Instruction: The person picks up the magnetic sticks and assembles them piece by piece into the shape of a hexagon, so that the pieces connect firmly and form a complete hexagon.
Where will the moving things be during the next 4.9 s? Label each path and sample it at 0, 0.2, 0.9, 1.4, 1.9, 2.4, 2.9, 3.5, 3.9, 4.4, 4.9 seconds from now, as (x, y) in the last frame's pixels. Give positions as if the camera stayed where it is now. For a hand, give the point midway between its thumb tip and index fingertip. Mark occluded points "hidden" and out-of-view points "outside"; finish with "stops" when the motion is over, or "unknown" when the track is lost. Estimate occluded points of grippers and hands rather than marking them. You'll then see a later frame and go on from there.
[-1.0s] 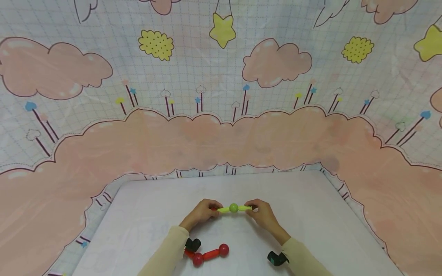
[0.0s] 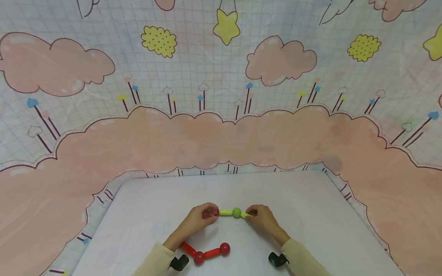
yellow-green magnetic stick: (247, 215) (246, 216) (244, 222) (241, 226) (236, 227) (233, 230) (234, 230) (234, 231) (239, 231) (247, 231) (249, 228)
chain of magnetic sticks and balls: (206, 232) (206, 232) (206, 232) (207, 232) (209, 232) (211, 232) (212, 233) (212, 232) (218, 227) (229, 222) (230, 220)
left hand: (213, 214) (214, 225) (215, 251) (219, 245) (223, 243) (226, 244) (211, 233) (188, 234) (195, 223) (208, 213) (208, 211)
right hand: (241, 216) (241, 216) (239, 220) (235, 222) (230, 224) (228, 226) (232, 221) (227, 218) (234, 218) (244, 219) (245, 216)

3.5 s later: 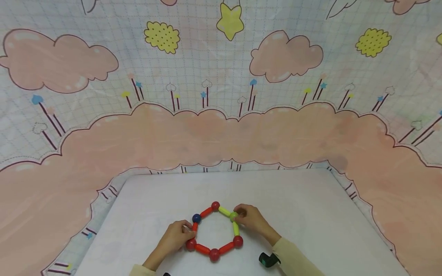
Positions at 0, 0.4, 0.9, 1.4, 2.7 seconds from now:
yellow-green magnetic stick: (236, 228) (242, 229) (250, 229) (251, 226) (252, 222)
chain of magnetic sticks and balls: (215, 230) (221, 224) (232, 220) (233, 218) (234, 215)
left hand: (190, 231) (198, 220) (210, 211) stops
right hand: (229, 216) (237, 216) (246, 217) (248, 214) (251, 212)

